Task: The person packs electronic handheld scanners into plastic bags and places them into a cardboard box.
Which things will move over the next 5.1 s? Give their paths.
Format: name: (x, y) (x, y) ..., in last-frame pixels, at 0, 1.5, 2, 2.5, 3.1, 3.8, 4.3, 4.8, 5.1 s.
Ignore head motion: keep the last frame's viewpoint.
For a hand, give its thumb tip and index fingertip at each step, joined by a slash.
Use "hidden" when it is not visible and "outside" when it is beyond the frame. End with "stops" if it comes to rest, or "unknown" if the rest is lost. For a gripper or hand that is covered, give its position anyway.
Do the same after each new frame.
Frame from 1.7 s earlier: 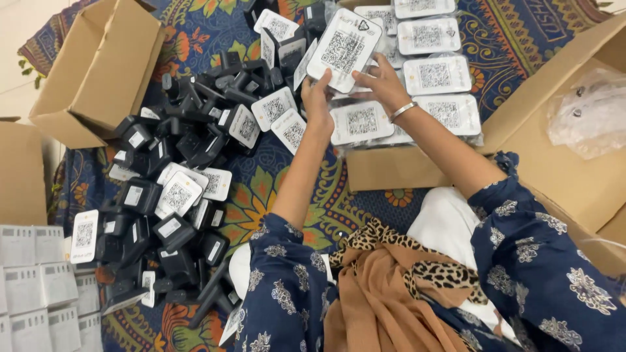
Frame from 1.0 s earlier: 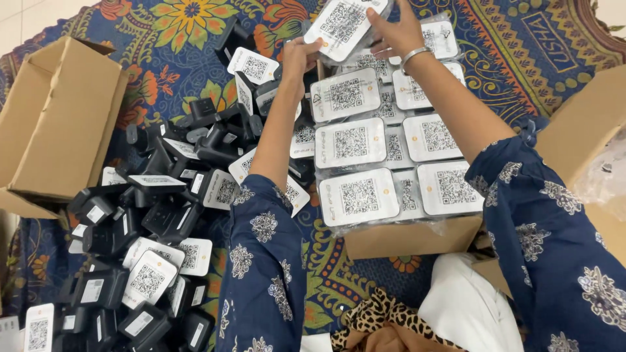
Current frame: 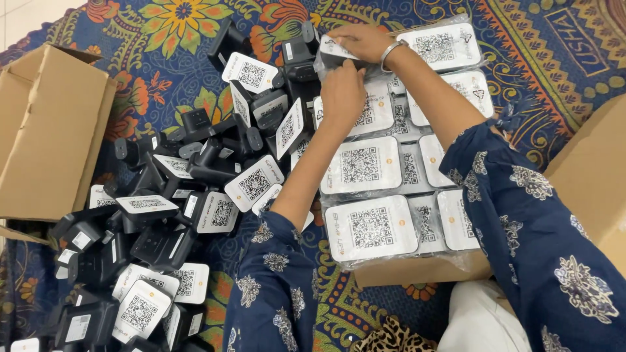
black scanner with white QR face, in plastic bag: (339, 52) (330, 86) stops
clear plastic bag: hidden outside (611, 159) (604, 162) outside outside (301, 349) (291, 348) outside
left hand: (361, 67)/(351, 72) (623, 238)/outside (579, 230)/(581, 205) (586, 285)/(581, 253) outside/(314, 321) (261, 343)/(256, 322) outside/(240, 346) outside/(230, 351) outside/(255, 346)
right hand: (337, 42)/(329, 35) outside (584, 202)/(581, 201) (556, 206)/(560, 200) outside outside outside outside outside

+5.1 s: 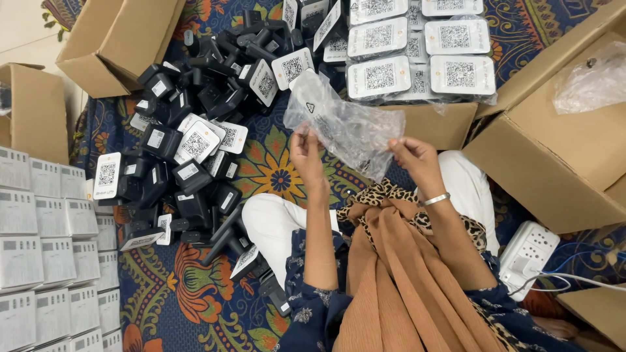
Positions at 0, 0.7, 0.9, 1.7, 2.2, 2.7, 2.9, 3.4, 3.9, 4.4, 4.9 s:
black scanner with white QR face: (311, 93) (311, 93) (311, 93) (311, 93) (311, 93) (311, 93) (311, 93) (311, 93) (311, 93) (319, 110) (326, 129)
clear plastic bag: (344, 127) (384, 138) (408, 144) (418, 172) (405, 195) (361, 151) (359, 149) (382, 142) (321, 166) (283, 161) (274, 168)
left hand: (310, 132)/(308, 125) (342, 133)/(343, 124) (368, 143)/(365, 142) (346, 147)/(349, 145) (366, 147)/(363, 142) (295, 130)/(298, 135) (291, 127)/(291, 128) (380, 154)/(367, 134) (285, 170)/(285, 165) (263, 168)/(264, 156) (257, 175)/(256, 163)
right hand: (396, 141)/(389, 151) (393, 155)/(382, 130) (402, 133)/(387, 117) (409, 151)/(395, 129) (371, 165)/(362, 135) (406, 163)/(396, 118) (405, 157)/(404, 117) (382, 170)/(387, 132) (352, 140)/(341, 131) (313, 130)/(339, 95) (331, 129)/(333, 141)

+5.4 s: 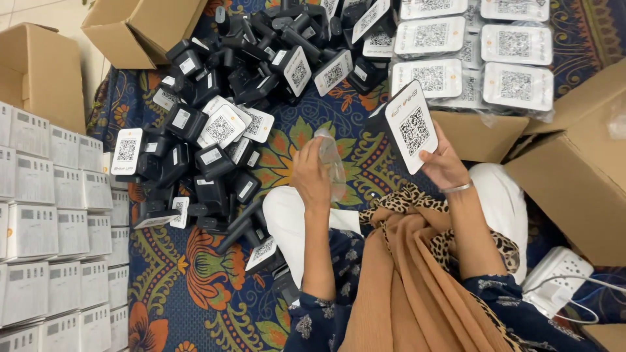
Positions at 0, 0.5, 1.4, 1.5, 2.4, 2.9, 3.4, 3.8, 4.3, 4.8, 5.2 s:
black scanner with white QR face: (409, 128) (422, 164) (376, 163) (375, 164) (371, 173) (368, 165) (369, 166) (370, 170) (375, 173) (360, 156) (409, 57)
clear plastic bag: (332, 164) (392, 175) (380, 162) (378, 163) (374, 164) (374, 147) (375, 149) (375, 160) (377, 169) (362, 157) (412, 55)
left hand: (321, 162)/(320, 138) (378, 143)/(391, 124) (413, 162)/(436, 137) (417, 163)/(442, 140) (342, 157)/(363, 135) (343, 119)/(347, 114) (353, 131)/(348, 120) (364, 140)/(369, 134) (378, 172)/(377, 150) (349, 144)/(335, 149) (391, 75)/(386, 72)
right hand: (420, 153)/(421, 115) (442, 183)/(431, 148) (409, 168)/(404, 163) (410, 168)/(405, 160) (392, 143)/(373, 142) (411, 136)/(413, 133) (397, 148)/(395, 129) (383, 140)/(383, 133) (377, 149)/(387, 138) (388, 141)/(390, 138) (412, 84)/(430, 61)

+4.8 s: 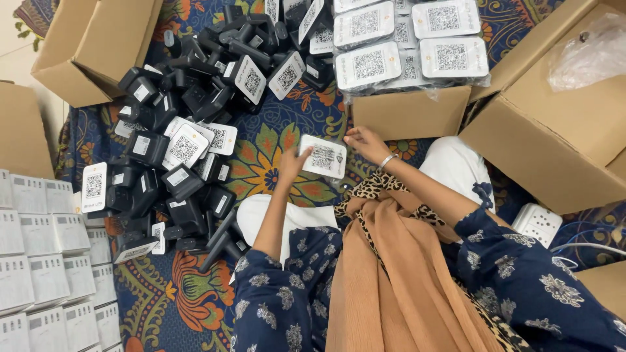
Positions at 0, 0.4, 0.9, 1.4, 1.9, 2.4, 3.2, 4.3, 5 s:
black scanner with white QR face: (323, 157) (338, 56) outside outside outside outside stops
clear plastic bag: (325, 158) (338, 54) outside outside outside outside stops
clear plastic bag: (588, 57) (588, 57) (588, 57) (588, 57) (588, 57) (588, 57) outside (339, 107) (347, 98)
left hand: (312, 149)/(300, 155) (327, 76)/(325, 74) outside outside outside outside (473, 37)/(474, 24) (330, 113)/(323, 125) (371, 140)/(362, 144)
right hand: (346, 138)/(349, 135) (348, 81)/(363, 56) outside outside outside outside (546, 21)/(555, 23) (355, 136)/(358, 130) (363, 74)/(332, 69)

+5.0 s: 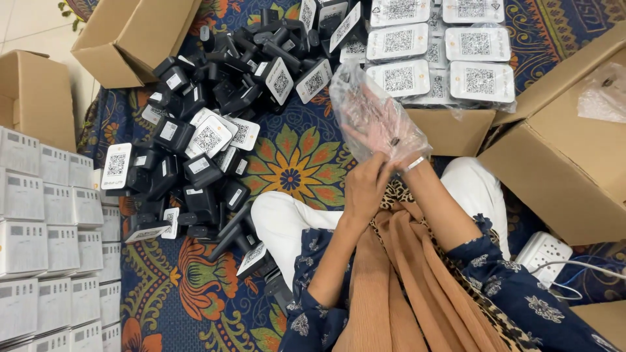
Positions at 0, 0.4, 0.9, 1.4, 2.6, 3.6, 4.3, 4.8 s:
black scanner with white QR face: (314, 81) (314, 81) (314, 81) (314, 81) (328, 130) (346, 164) (362, 145) (367, 164)
clear plastic bag: (374, 119) (387, 145) (320, 148) (298, 138) (277, 119) (278, 154) (320, 155) (328, 166)
left hand: (392, 162)/(383, 164) (348, 128)/(337, 122) (273, 126)/(278, 136) (314, 132)/(283, 118) (262, 137)/(261, 126) (266, 160)/(264, 144) (317, 132)/(319, 127) (337, 134)/(339, 132)
right hand: (391, 98)/(362, 89) (358, 128)/(368, 87) (355, 170)/(328, 121) (325, 165)/(322, 120) (324, 139)/(330, 129) (341, 189)/(349, 147) (370, 179)/(364, 119) (377, 170)/(370, 152)

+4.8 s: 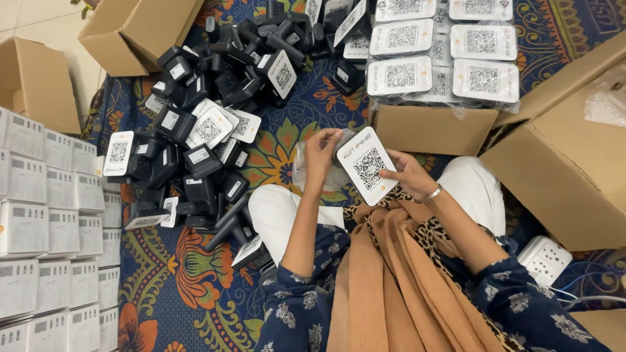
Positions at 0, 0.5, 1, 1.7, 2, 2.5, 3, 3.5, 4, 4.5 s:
black scanner with white QR face: (369, 165) (372, 163) (333, 165) (347, 181) (349, 182) (353, 177) (467, 14) outside outside outside
clear plastic bag: (328, 166) (320, 166) (326, 163) (346, 170) (351, 167) (352, 176) (461, 16) outside outside outside
left hand: (339, 133)/(341, 131) (354, 134)/(354, 131) (381, 152)/(377, 150) (324, 145)/(324, 142) (356, 161)/(353, 142) (359, 166)/(350, 157) (441, 54)/(430, 43) (472, 54)/(472, 29) (468, 47)/(468, 23) (470, 48)/(473, 27)
right hand: (379, 173)/(373, 153) (385, 149)/(379, 151) (370, 167)/(364, 162) (354, 154)/(360, 156) (368, 155)/(373, 143) (371, 155)/(369, 151) (453, 49)/(458, 38) outside outside outside

